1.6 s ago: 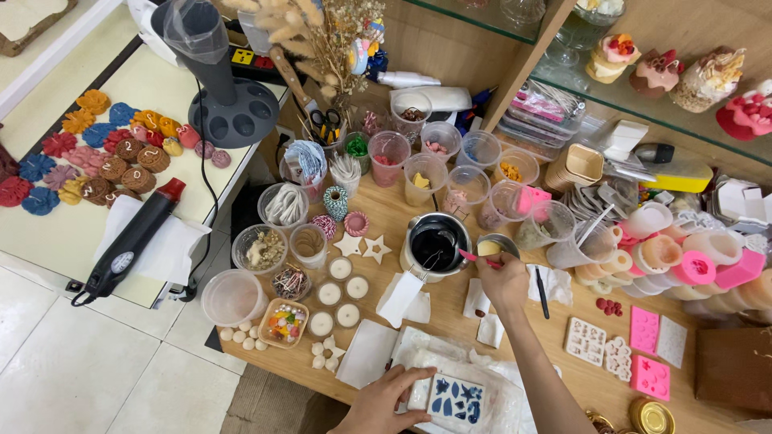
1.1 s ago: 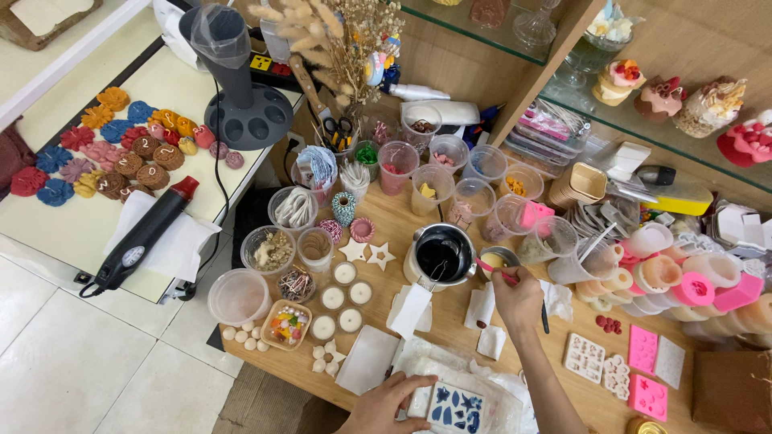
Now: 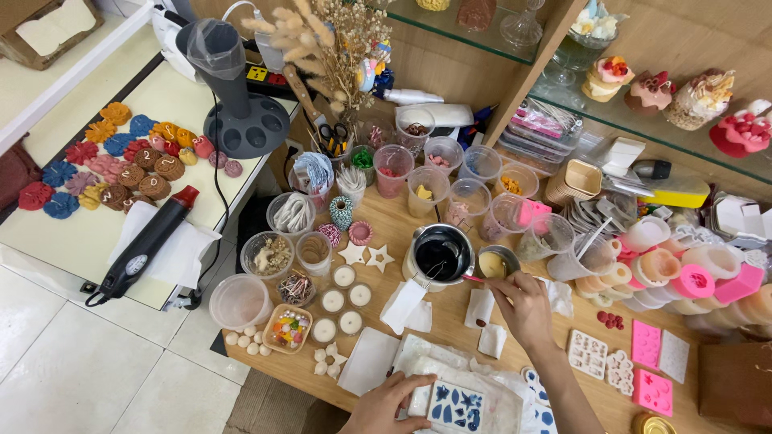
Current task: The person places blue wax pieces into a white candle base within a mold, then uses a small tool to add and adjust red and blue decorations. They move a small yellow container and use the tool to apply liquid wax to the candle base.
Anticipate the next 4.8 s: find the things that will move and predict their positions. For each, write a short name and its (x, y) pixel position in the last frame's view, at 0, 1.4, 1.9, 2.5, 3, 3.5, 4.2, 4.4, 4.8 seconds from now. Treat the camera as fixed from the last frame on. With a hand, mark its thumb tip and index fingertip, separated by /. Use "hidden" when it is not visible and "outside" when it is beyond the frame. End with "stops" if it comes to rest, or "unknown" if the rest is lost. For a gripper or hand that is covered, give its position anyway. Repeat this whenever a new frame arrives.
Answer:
white silicone mold with blue leaf shapes: (456, 406) (471, 406) stops
thin pink craft tool: (485, 281) (506, 429) (505, 430) (505, 431) (506, 432) outside outside outside outside
left hand: (429, 428)/(432, 377) (442, 426)/(447, 377) stops
right hand: (493, 290)/(488, 281) outside/(516, 431) outside/(516, 433) outside/(514, 432) outside/(516, 433) outside outside outside outside

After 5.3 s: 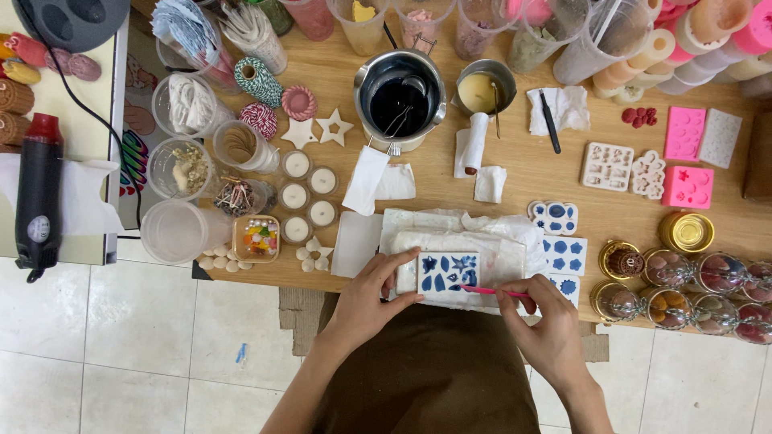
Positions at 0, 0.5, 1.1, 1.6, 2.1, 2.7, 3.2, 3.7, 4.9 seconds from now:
thin pink craft tool: (493, 292) (490, 292) (497, 290) (505, 262) (458, 114) (462, 112) (434, 117) (515, 201) (502, 264)
left hand: (420, 300)/(418, 248) (420, 298)/(418, 248) (421, 296)/(419, 247) (419, 303)/(416, 252) (415, 301)/(412, 249) (412, 289)/(411, 243) (411, 279)/(408, 242) (417, 299)/(415, 248) (422, 294)/(423, 242)
right hand: (502, 296)/(505, 291) (499, 295)/(501, 289) (505, 294)/(507, 288) (515, 266)/(509, 261) (465, 110)/(476, 130) (470, 107)/(481, 115) (445, 132)/(444, 124) (529, 207)/(523, 201) (517, 269)/(515, 257)

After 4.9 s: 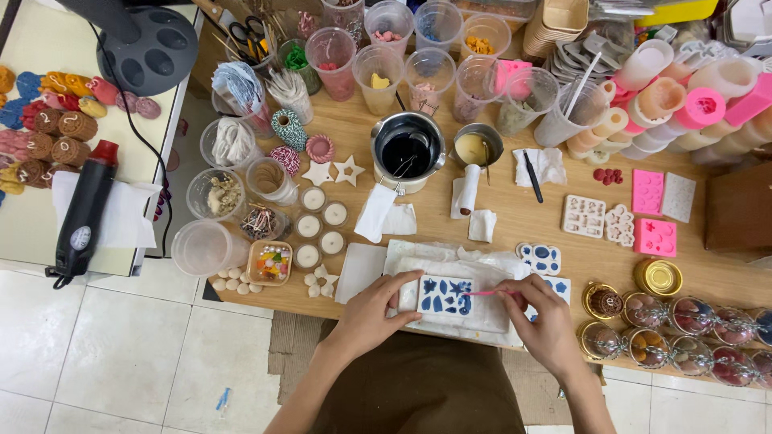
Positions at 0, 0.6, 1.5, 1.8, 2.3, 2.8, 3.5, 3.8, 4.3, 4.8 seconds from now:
thin pink craft tool: (490, 293) (488, 285) (478, 289) (477, 289) (478, 290) (477, 290) (480, 287) (478, 288) stops
left hand: (419, 319)/(420, 271) (413, 294)/(433, 253) stops
right hand: (503, 297)/(501, 287) (501, 288)/(499, 280) (488, 292)/(485, 282) (487, 291)/(483, 281) (487, 291)/(482, 282) (490, 292)/(485, 281) (487, 294)/(482, 283) (487, 290)/(483, 279) stops

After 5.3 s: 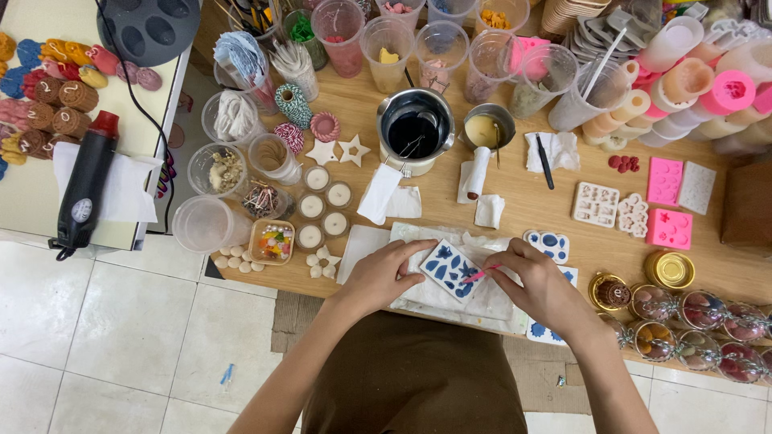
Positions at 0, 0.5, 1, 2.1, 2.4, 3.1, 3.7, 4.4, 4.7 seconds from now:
thin pink craft tool: (480, 275) (486, 277) (482, 138) (479, 126) (506, 225) (484, 272) (480, 274) (492, 264) (488, 275)
left hand: (421, 281)/(434, 240) (421, 281)/(435, 239) (423, 281)/(435, 238) (417, 282)/(439, 235) (426, 285)/(445, 237) (427, 277)/(446, 233) stops
right hand: (492, 278)/(488, 263) (497, 282)/(493, 268) (486, 139)/(489, 140) (486, 141)/(479, 131) (514, 228)/(507, 223) (490, 277)/(483, 263) (491, 277)/(481, 265) (502, 265)/(495, 257) (497, 277)/(490, 267)

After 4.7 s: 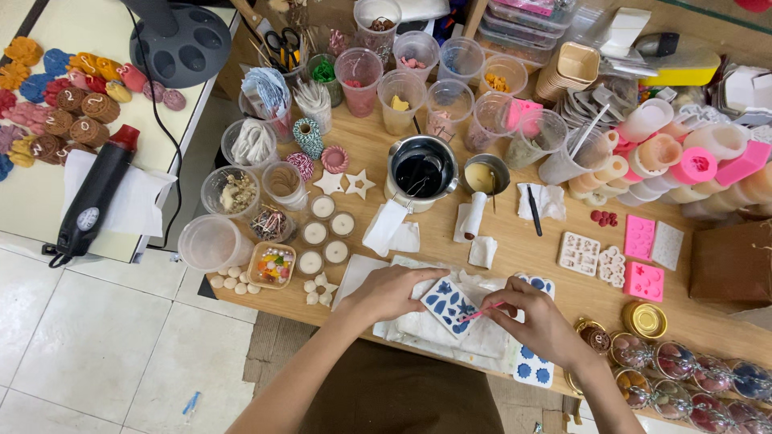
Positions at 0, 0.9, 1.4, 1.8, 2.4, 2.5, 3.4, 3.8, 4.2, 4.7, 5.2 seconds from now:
white silicone mold with blue leaf shapes: (451, 306) (453, 306) (452, 306) (452, 305) (446, 317) (446, 321) (452, 318) stops
thin pink craft tool: (480, 313) (484, 318) (481, 315) (485, 324) (519, 298) (515, 309) (493, 304) (492, 304) (491, 306) (488, 310) (487, 294)
left hand: (422, 313)/(447, 271) (424, 311)/(447, 272) (423, 310)/(447, 270) (424, 310)/(447, 271) (421, 333)/(429, 289) (421, 338)/(425, 294) (431, 347)/(416, 321) (431, 342)/(417, 322) (430, 341)/(417, 322) (430, 343)/(416, 323) (442, 349)/(422, 311)
right hand: (489, 316)/(482, 306) (492, 323)/(485, 312) (488, 322)/(483, 310) (493, 330)/(486, 316) (525, 303)/(522, 299) (519, 315)/(516, 309) (496, 310)/(498, 302) (493, 311)/(494, 300) (492, 311)/(493, 300) (488, 314)/(490, 305) (492, 298)/(491, 290)

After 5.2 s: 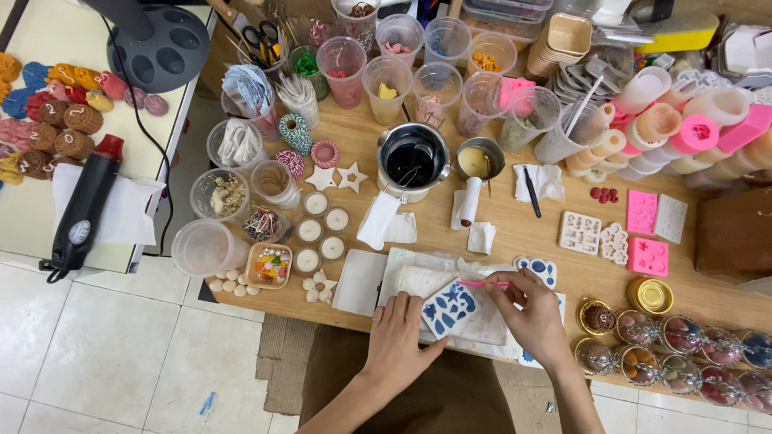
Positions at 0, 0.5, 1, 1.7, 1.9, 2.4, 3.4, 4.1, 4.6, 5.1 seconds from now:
thin pink craft tool: (485, 285) (470, 181) (455, 186) (492, 283) (494, 289) (490, 294) (489, 298) (486, 301) (485, 302) (495, 258)
left hand: (442, 342)/(421, 305) (424, 331)/(413, 289) stops
right hand: (490, 289)/(490, 280) (473, 188)/(475, 178) (457, 197)/(457, 190) (495, 288)/(491, 282) (495, 295)/(494, 290) (489, 299)/(491, 295) (487, 302)/(489, 299) (485, 305)/(486, 301) (485, 306)/(485, 302) (497, 263)/(491, 261)

